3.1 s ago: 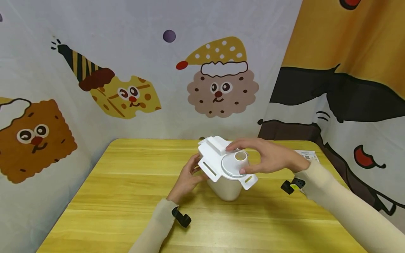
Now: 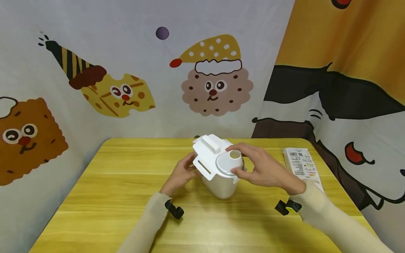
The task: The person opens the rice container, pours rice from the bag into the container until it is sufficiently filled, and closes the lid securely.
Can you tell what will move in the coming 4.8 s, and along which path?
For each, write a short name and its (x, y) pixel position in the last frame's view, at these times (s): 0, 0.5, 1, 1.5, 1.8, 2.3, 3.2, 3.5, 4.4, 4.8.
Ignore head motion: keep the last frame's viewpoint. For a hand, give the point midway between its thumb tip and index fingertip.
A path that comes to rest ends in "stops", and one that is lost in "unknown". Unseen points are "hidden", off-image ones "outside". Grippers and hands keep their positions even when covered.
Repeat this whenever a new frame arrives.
right hand: (230, 161) (231, 161) (236, 157) (237, 157) (238, 155) (238, 156) (241, 152) (241, 150) (244, 148) (243, 147)

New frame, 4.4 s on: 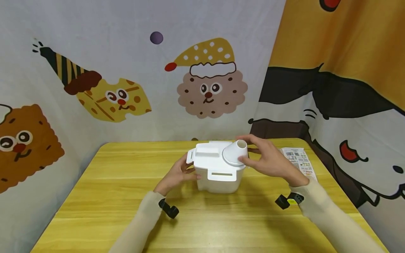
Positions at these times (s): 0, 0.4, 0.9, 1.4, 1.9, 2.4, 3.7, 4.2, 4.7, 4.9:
left hand: (201, 164) (202, 165) (204, 170) (206, 172) stops
right hand: (239, 149) (239, 148) (239, 145) (237, 142) (238, 145) (236, 157) (228, 173) stops

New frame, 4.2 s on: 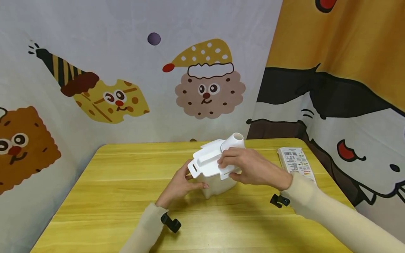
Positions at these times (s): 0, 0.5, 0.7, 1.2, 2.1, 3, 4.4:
right hand: (227, 174) (227, 173) (226, 173) (226, 173) (229, 162) (237, 141) (236, 143)

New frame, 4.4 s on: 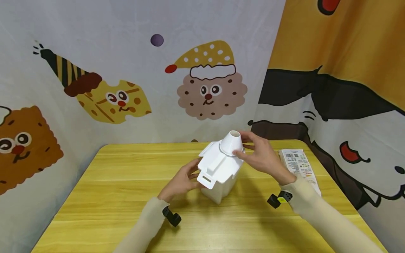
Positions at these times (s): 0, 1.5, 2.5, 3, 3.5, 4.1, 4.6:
left hand: (208, 172) (213, 177) (213, 173) (218, 175) (216, 174) (210, 169) (211, 165)
right hand: (238, 143) (231, 141) (230, 143) (227, 141) (228, 142) (230, 152) (230, 172)

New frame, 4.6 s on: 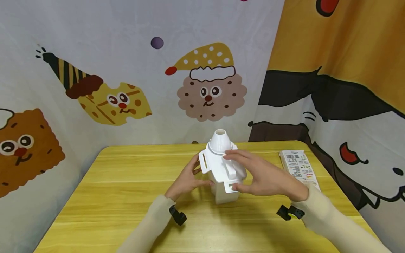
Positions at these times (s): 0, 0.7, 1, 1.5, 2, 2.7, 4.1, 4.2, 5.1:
right hand: (230, 173) (231, 176) (230, 175) (230, 175) (230, 167) (230, 167) (237, 166) (237, 165) (240, 160)

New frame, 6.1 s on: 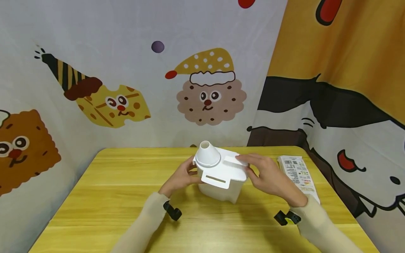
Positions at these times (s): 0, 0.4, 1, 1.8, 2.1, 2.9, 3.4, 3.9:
left hand: (206, 168) (208, 173) stops
right hand: (242, 164) (244, 161) (242, 160) (225, 172) stops

